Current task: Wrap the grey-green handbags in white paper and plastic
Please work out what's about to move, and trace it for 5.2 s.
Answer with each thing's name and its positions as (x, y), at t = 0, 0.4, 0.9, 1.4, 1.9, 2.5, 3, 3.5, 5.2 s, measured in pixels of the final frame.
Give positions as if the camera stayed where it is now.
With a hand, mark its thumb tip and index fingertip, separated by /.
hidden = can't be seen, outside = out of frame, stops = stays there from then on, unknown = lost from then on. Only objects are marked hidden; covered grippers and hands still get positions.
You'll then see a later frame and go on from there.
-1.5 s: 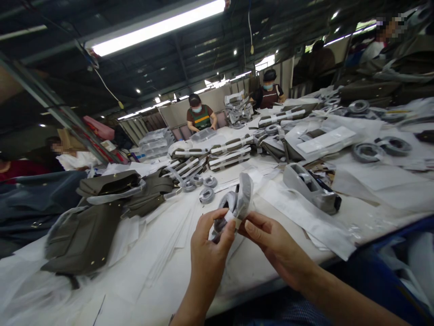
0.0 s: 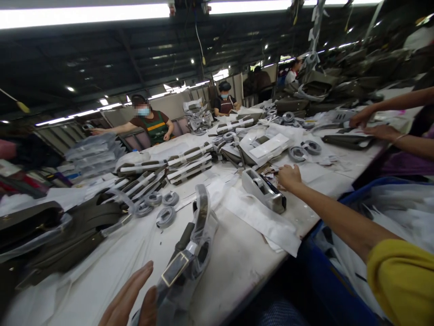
grey-green handbag with wrapped, coiled strap: hidden (189, 265) (163, 319) (163, 319) (163, 319) (163, 319) (169, 293) (166, 290) (160, 301)
brown hang tag with string: hidden (271, 144) (236, 181) (234, 203) (244, 248) outside outside (192, 325) hidden
right hand: (278, 175)/(276, 176) (276, 139)/(272, 141) (243, 167)/(238, 167) (244, 189)/(238, 187) (251, 234)/(248, 230) (204, 291)/(197, 286) (175, 302)/(175, 318) (168, 315)/(167, 290) (163, 298)/(148, 289)

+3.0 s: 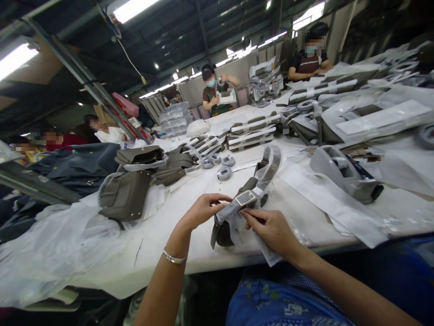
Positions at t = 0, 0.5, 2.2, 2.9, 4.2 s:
grey-green handbag with wrapped, coiled strap: (241, 208) (238, 207) (238, 208) (237, 210) (251, 117)
brown hang tag with string: (268, 249) (249, 237) hidden (235, 243) hidden
left hand: (229, 203)/(232, 201) (224, 199)/(228, 193) (212, 249)/(217, 241) (229, 234)/(208, 215) (223, 169)/(227, 171)
right hand: (245, 215)/(242, 224) (240, 219)/(236, 209) (238, 208)/(229, 199) (261, 223)/(253, 218) (255, 116)/(249, 111)

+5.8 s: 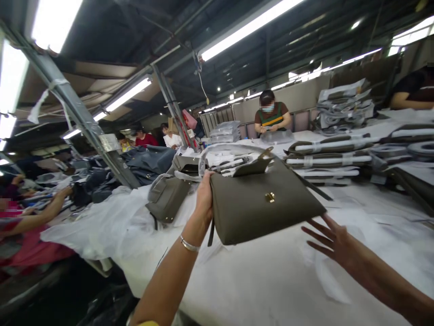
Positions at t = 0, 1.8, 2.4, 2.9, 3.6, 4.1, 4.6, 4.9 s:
grey-green handbag with gold clasp: (261, 204) (296, 292) stops
white wrapping paper sheet: hidden (218, 242) (211, 233) (227, 235) (289, 295) (291, 295) (294, 294) (296, 295)
left hand: (208, 169)/(218, 175) outside outside outside/(309, 324) outside outside (290, 302)/(294, 280) (290, 302)/(295, 282)
right hand: (335, 225)/(315, 210) (223, 242)/(216, 237) (213, 227)/(212, 229) (263, 233)/(258, 229) (296, 314)/(280, 276) unknown

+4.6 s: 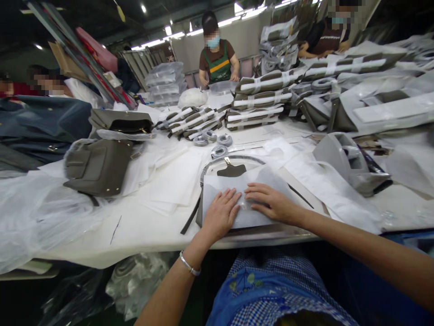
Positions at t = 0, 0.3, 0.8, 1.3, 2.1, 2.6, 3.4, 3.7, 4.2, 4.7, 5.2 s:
white wrapping paper sheet: (241, 202) (242, 202) (240, 202) (240, 194) (237, 183) (232, 169) (231, 172) (231, 169) (237, 174) (244, 183) (243, 213)
left hand: (238, 208)/(241, 194) (238, 207)/(241, 195) (239, 209)/(242, 196) (243, 222)/(239, 200) (237, 219)/(233, 201) (230, 191)/(224, 184) (227, 192)/(221, 195) (227, 186)/(226, 186) (246, 219)/(241, 193) (246, 217)/(242, 196) (246, 217)/(241, 200)
right hand: (252, 207)/(243, 200) (252, 208)/(243, 204) (254, 210)/(244, 213) (254, 212)/(240, 198) (253, 211)/(241, 193) (247, 186)/(244, 181) (243, 187)/(248, 186) (244, 190)/(249, 187) (243, 186)/(247, 184) (227, 164)/(223, 161) (249, 195)/(235, 201)

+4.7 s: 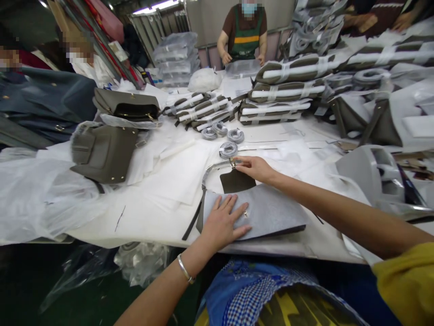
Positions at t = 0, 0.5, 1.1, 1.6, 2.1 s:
grey-green handbag with gold clasp: (250, 208) (248, 211) (246, 214) stops
white wrapping paper sheet: (258, 213) (255, 263) stops
left hand: (250, 228)/(248, 204) (250, 229)/(246, 209) (243, 237)/(254, 231) (248, 242)/(257, 235) (248, 243)/(258, 233)
right hand: (236, 167)/(232, 163) (256, 207)/(240, 211) (256, 214)/(241, 216) (248, 219)/(246, 219) (255, 225)/(247, 211)

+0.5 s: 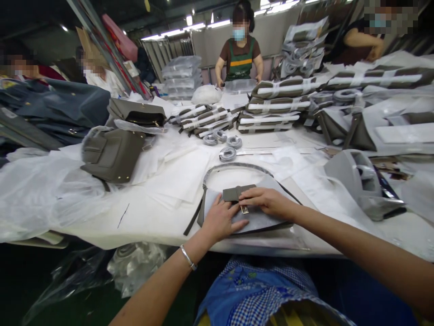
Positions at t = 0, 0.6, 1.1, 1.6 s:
left hand: (248, 222)/(244, 205) (241, 229)/(252, 224) (246, 232)/(254, 226) (245, 233)/(255, 224)
right hand: (253, 202)/(239, 205) (253, 209)/(239, 211) (246, 213)/(244, 214) (252, 218)/(245, 206)

